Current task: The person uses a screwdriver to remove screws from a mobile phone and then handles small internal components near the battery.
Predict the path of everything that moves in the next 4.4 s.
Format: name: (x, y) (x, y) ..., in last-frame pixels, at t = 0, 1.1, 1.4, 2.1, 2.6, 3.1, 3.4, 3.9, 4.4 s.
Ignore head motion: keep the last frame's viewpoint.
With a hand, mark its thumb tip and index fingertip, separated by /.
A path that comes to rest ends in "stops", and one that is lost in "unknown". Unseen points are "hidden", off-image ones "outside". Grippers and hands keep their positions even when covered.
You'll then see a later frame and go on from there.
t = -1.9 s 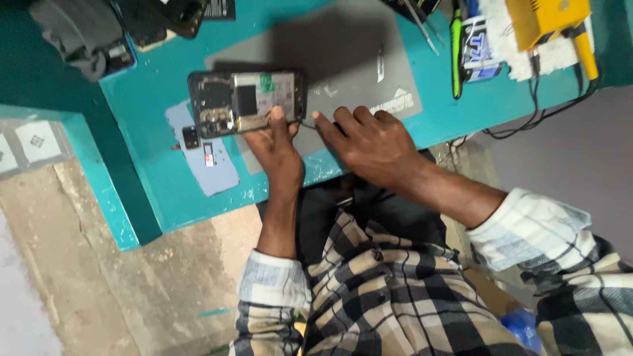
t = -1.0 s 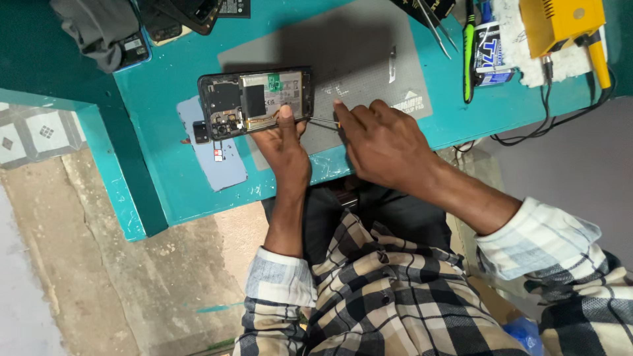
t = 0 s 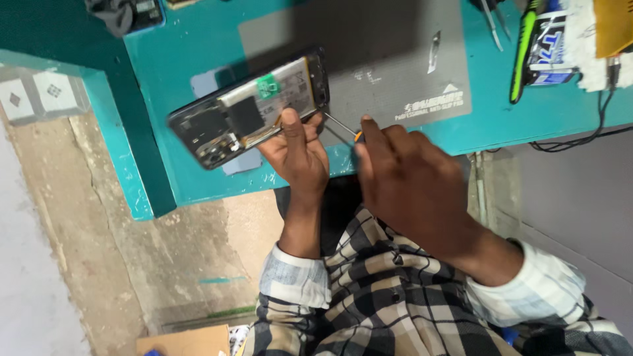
opened smartphone with exposed battery: (251, 107) (212, 177) (210, 181) (200, 164) (200, 164) (202, 160) (205, 158) (211, 155) (219, 148)
screwdriver with dark blue and orange handle: (359, 136) (378, 201) (371, 203) (400, 216) (434, 205) (430, 201) (428, 198) stops
left hand: (289, 114)/(253, 89) (261, 183)/(194, 155) (262, 185)/(229, 147) (251, 181)/(208, 140) (258, 191)/(251, 156) (270, 185)/(266, 152) (275, 186)/(267, 155) (275, 186)/(273, 155) (272, 184)/(281, 156)
right hand: (360, 151)/(367, 121) (392, 222)/(382, 209) (376, 216)/(384, 189) (403, 239)/(417, 216) (429, 215)/(456, 199) (425, 209)/(449, 199) (424, 206)/(449, 195) stops

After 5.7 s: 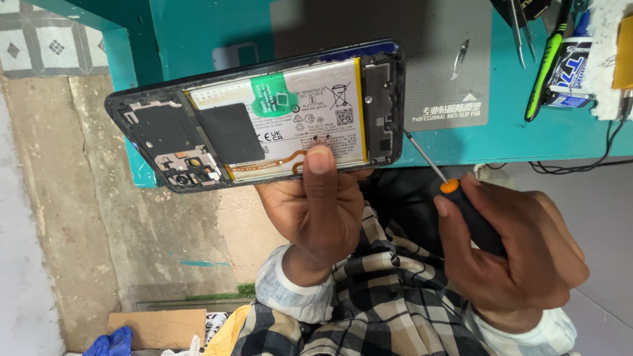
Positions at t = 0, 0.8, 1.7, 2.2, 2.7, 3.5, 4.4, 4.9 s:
opened smartphone with exposed battery: (261, 119) (256, 116) (257, 113) (289, 73) (305, 66) (318, 68) (305, 71) (196, 100)
screwdriver with dark blue and orange handle: (451, 189) (436, 111) (426, 75) (438, 62) (431, 70) stops
left hand: (316, 160)/(314, 126) (317, 150)/(329, 128) (322, 146)/(334, 136) (331, 92)/(303, 71) (343, 76)/(341, 73) (354, 84)/(357, 77) (340, 85)/(334, 70) (247, 110)/(213, 95)
right hand: (447, 195)/(471, 183) (432, 123)/(449, 108) (430, 98)/(440, 79) (422, 86)/(439, 66) (373, 98)/(378, 80) (373, 98)/(380, 89) (383, 92)/(392, 86) (331, 105)/(337, 99)

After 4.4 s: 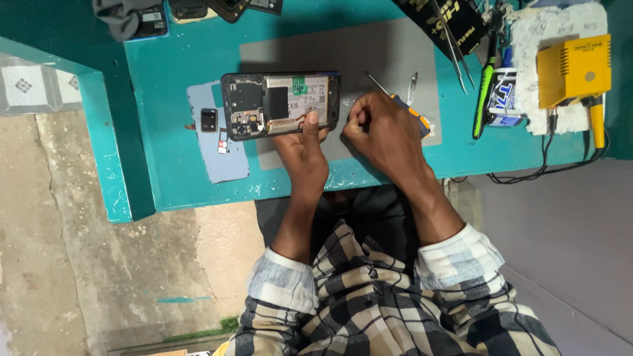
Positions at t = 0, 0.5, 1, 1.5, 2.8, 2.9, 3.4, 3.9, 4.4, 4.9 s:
opened smartphone with exposed battery: (281, 104) (181, 132) (208, 118) (224, 116) (223, 117) (228, 117) (230, 114) (233, 116) (123, 144) (111, 153)
left hand: (313, 116)/(307, 103) (229, 139)/(196, 127) (245, 127)/(220, 112) (257, 126)/(238, 110) (249, 131)/(236, 111) (254, 130)/(242, 112) (258, 130)/(238, 110) (260, 132)/(238, 109) (160, 150)/(137, 132) (147, 158)/(135, 143)
right hand: (352, 121)/(359, 115) (306, 133)/(311, 127) (329, 99)/(329, 91) (336, 91)/(337, 85) (378, 87)/(375, 80) (375, 84)/(378, 82) (369, 89)/(373, 85) (375, 85)/(376, 83) (248, 139)/(248, 131) (237, 145)/(240, 135)

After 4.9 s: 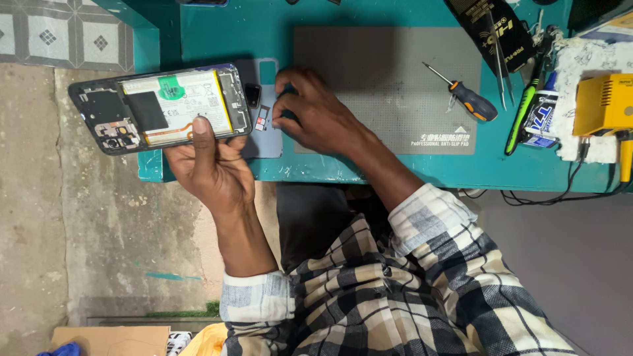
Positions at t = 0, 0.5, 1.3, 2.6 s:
opened smartphone with exposed battery: (163, 109) (192, 103) (205, 110) (180, 126)
left hand: (198, 120)/(186, 105) (229, 120)/(201, 97) (240, 125)/(219, 104) (219, 141)/(197, 119)
right hand: (275, 127)/(280, 118) (413, 58)/(406, 49) (375, 92)/(373, 85) (270, 122)/(267, 112)

